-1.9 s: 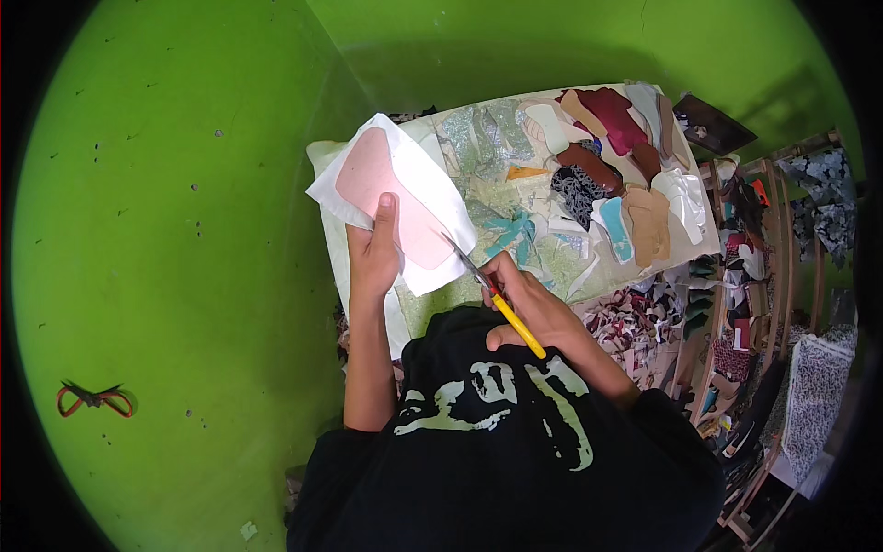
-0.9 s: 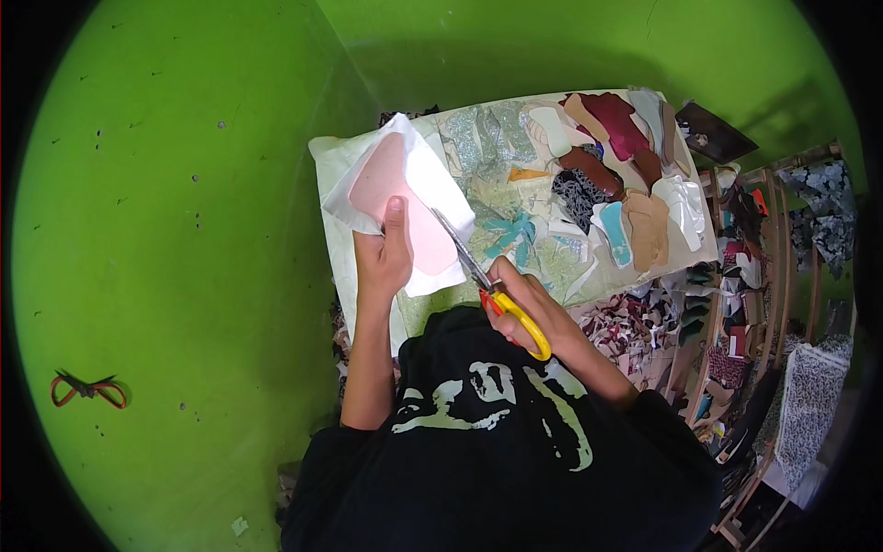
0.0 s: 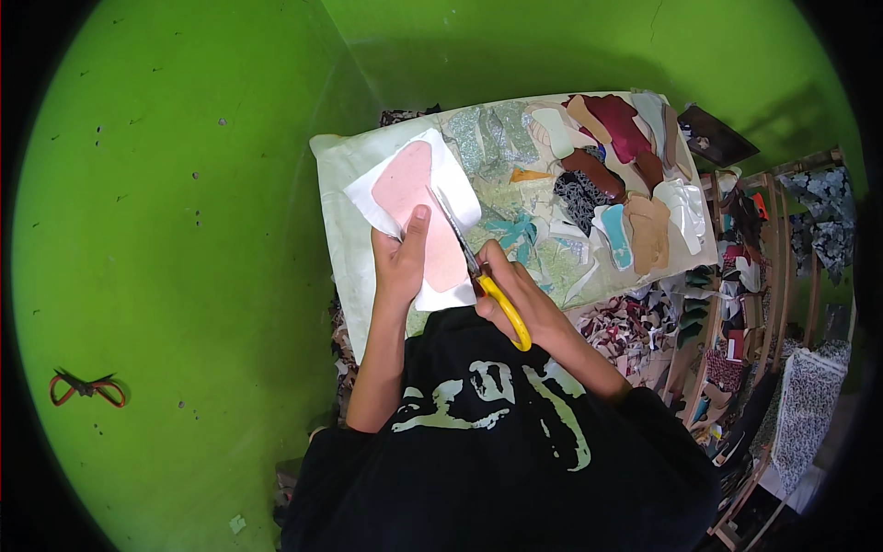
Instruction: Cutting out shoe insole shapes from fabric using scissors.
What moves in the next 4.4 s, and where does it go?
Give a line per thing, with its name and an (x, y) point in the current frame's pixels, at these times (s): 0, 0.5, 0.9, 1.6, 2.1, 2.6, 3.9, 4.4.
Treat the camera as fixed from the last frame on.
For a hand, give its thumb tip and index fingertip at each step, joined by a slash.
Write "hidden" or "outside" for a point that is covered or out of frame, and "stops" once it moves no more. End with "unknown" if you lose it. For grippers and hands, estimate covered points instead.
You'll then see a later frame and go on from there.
scissors with yellow and red handles: (479, 273) (481, 270) (484, 266) (492, 276) (509, 316) (518, 329) (514, 259) (531, 261)
pink insole template with white fabric: (419, 217) (432, 228) (443, 235) (446, 245) (459, 246) (467, 257) (451, 275) (434, 288)
left hand: (422, 207)/(417, 185) (438, 216)/(435, 200) (452, 226)/(454, 216) (440, 215)/(437, 199) (445, 211)/(430, 219) (454, 224)/(442, 232) (462, 239)/(441, 218) (453, 254)/(435, 230)
right hand: (462, 309)/(486, 271) (460, 306)/(483, 265) (457, 303)/(483, 257) (482, 294)/(488, 265) (469, 296)/(475, 253) (471, 276)/(485, 261) (500, 311)/(520, 258) (521, 329)/(534, 256)

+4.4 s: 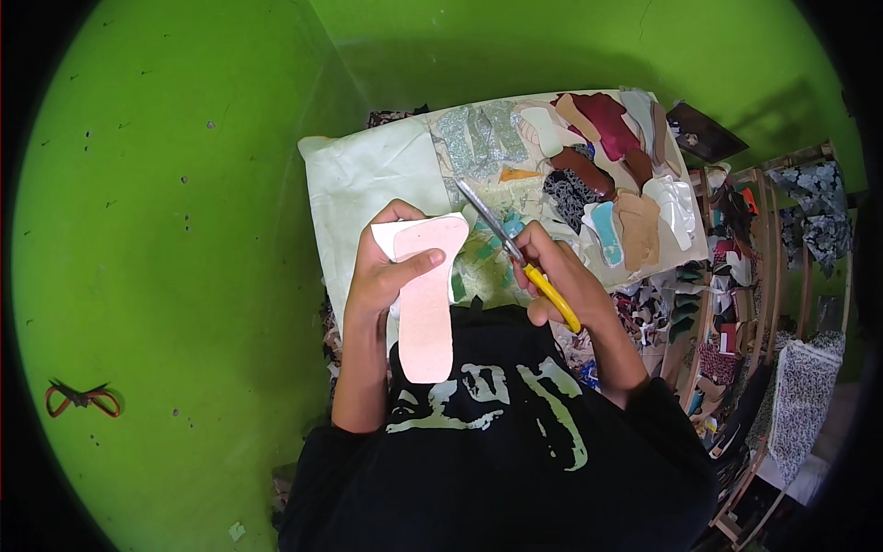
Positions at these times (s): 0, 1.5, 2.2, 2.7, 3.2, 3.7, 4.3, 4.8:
scissors with yellow and red handles: (521, 261) (536, 294) (526, 297) (510, 292) (514, 295) (513, 296) (517, 298) (508, 301)
pink insole template with white fabric: (425, 290) (414, 316) (409, 320) (419, 325) (418, 329) (417, 329) (418, 331) (422, 336)
left hand: (443, 255)/(425, 232) (446, 297)/(438, 271) (443, 304)/(435, 279) (458, 306)/(451, 280) (461, 312)/(451, 293) (459, 312)/(445, 297) (460, 320)/(446, 307) (462, 320)/(452, 297)
right hand: (514, 329)/(525, 255) (548, 366)/(550, 275) (535, 368)/(546, 280) (517, 362)/(524, 273) (525, 367)/(524, 272) (529, 369)/(527, 274) (534, 374)/(531, 280) (522, 378)/(522, 282)

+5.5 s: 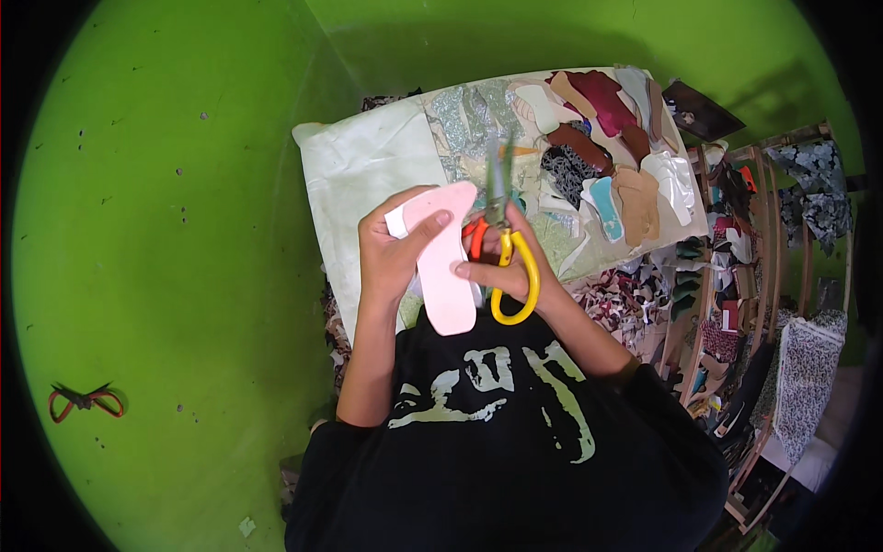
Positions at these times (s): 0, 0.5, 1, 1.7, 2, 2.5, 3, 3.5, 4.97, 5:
scissors with yellow and red handles: (498, 225) (503, 265) (543, 201) (572, 188) (581, 187) (525, 133) (508, 196) (472, 255) stops
pink insole template with white fabric: (440, 257) (423, 263) (479, 283) (502, 269) (501, 263) (487, 238) (390, 229) (376, 223) stops
left hand: (450, 220)/(443, 198) (393, 224)/(373, 215) (454, 312)/(454, 284) (483, 335)/(478, 272) (478, 326)/(475, 268) (477, 298)/(487, 264) (440, 237)/(425, 201) (419, 212)/(398, 190) (430, 211)/(412, 189) (432, 212)/(414, 190)
right hand: (460, 269)/(480, 219) (475, 297)/(499, 266) (508, 239)/(537, 206) (532, 213)/(566, 190) (538, 209)/(572, 188) (491, 176)/(516, 141) (490, 220)/(502, 199) (458, 284)/(476, 256) (458, 283)/(485, 254) (458, 282)/(484, 253)

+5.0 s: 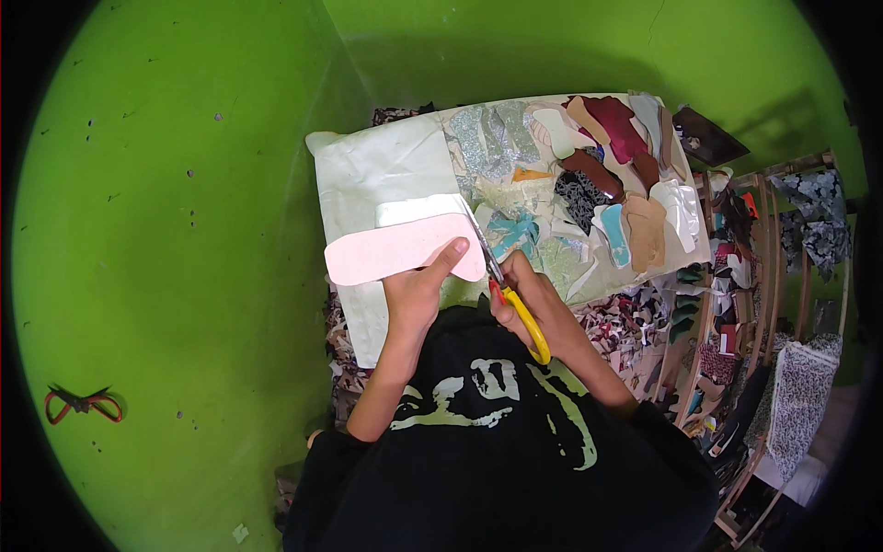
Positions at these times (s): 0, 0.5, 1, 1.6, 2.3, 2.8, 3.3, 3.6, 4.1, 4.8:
scissors with yellow and red handles: (499, 282) (502, 283) (506, 277) (509, 287) (511, 296) (517, 302) (513, 302) (510, 296) (512, 297) (514, 283)
pink insole template with white fabric: (407, 246) (413, 246) (416, 241) (412, 234) (417, 229) (433, 231) (444, 237) (454, 243) (464, 255) (480, 265)
left hand: (460, 242)/(440, 217) (468, 249)/(447, 222) (469, 251)/(452, 225) (459, 247)/(451, 234) (456, 256)/(430, 214) (464, 264)/(440, 216) (473, 276)/(451, 222) (479, 282)/(463, 224) (483, 297)/(477, 230) (495, 308)/(494, 244)
right hand: (482, 312)/(507, 283) (485, 311)/(509, 284) (489, 301)/(512, 284) (495, 322)/(516, 291) (498, 331)/(520, 298) (504, 340)/(525, 300) (500, 336)/(521, 302) (499, 330)/(519, 299) (490, 329)/(514, 294) (494, 309)/(517, 284)

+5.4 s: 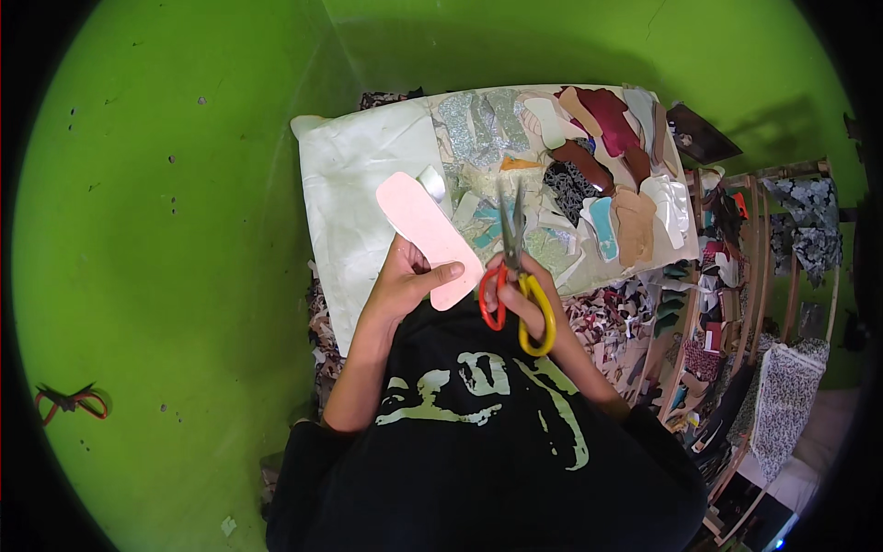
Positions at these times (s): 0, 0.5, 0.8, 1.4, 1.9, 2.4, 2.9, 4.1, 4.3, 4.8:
scissors with yellow and red handles: (513, 266) (502, 265) (490, 273) (494, 274) (482, 298) (479, 280) (486, 274) (508, 275) (518, 277) (529, 283)
pink insole template with white fabric: (429, 237) (435, 251) (432, 254) (433, 255) (428, 265) (442, 271) (445, 279) (438, 288) (432, 292) (430, 306)
left hand: (463, 269)/(442, 217) (411, 217)/(426, 211) (408, 208)/(426, 206) (417, 210)/(427, 205) (427, 215)/(425, 200) (441, 220)/(425, 197) (452, 226)/(447, 200) (464, 238)/(467, 222) (463, 248)/(465, 236) (471, 270)/(470, 260)
right hand: (487, 301)/(489, 272) (468, 285)/(479, 261) (462, 294)/(468, 270) (461, 294)/(469, 269) (462, 348)/(483, 289) (461, 324)/(488, 279) (463, 330)/(494, 273) (489, 331)/(517, 269) (502, 342)/(522, 268) (529, 368)/(534, 264)

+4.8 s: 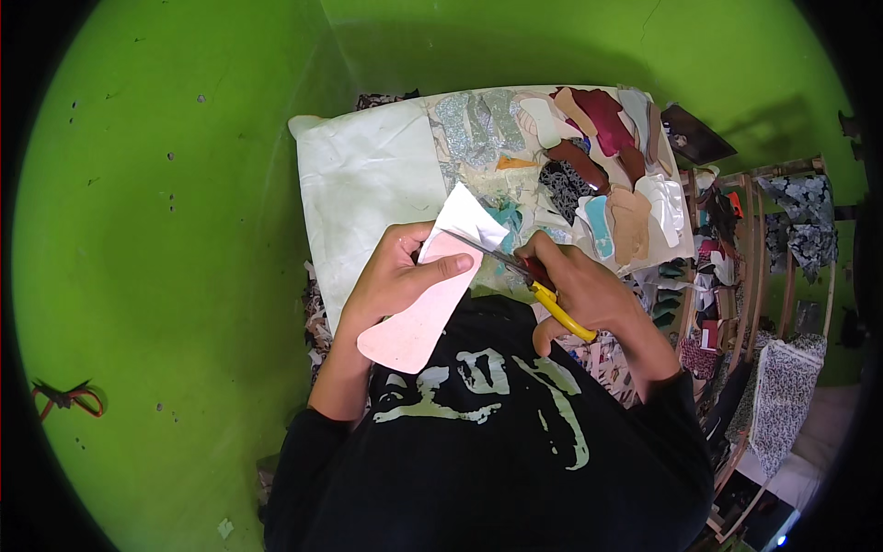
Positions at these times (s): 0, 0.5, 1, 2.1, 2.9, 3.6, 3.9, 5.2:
scissors with yellow and red handles: (527, 276) (527, 281) (527, 290) (485, 247) (519, 142) (480, 267) stops
pink insole template with white fabric: (429, 299) (420, 317) (420, 332) (416, 247) (478, 241) (393, 201) stops
left hand: (470, 263)/(468, 254) (471, 284)/(471, 274) (478, 299)/(475, 284) (404, 191)/(399, 187) (471, 305)/(486, 246) (447, 222)/(384, 186) stops
right hand: (528, 361)/(532, 258) (532, 359)/(539, 257) (535, 368)/(539, 269) (447, 294)/(461, 250) (486, 188)/(494, 150) (466, 301)/(476, 267) (476, 298)/(478, 270) (480, 309)/(475, 275)

